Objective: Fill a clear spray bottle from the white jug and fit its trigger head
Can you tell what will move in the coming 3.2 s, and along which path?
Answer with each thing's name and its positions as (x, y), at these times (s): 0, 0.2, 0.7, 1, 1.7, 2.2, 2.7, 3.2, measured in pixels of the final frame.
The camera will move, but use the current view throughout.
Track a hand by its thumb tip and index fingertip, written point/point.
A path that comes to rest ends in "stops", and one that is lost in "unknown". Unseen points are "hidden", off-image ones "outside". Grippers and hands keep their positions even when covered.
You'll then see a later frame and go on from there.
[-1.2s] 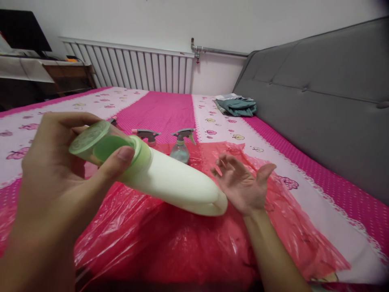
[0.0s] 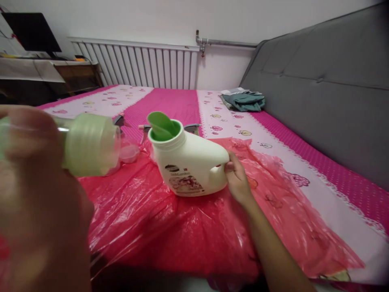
white detergent jug with green spout: (190, 165) (193, 164) (198, 164) (197, 165) (214, 165) (222, 165) stops
translucent pale green jug cap: hidden hidden (129, 193) (127, 200) (142, 185) (149, 183) (149, 183) hidden
right hand: (227, 160)/(214, 156) (229, 158)/(217, 159) (228, 158)/(218, 158) (222, 161)/(218, 160) (236, 161)/(235, 156) (241, 158)/(244, 149) (238, 158)/(242, 148) (238, 160)/(242, 148)

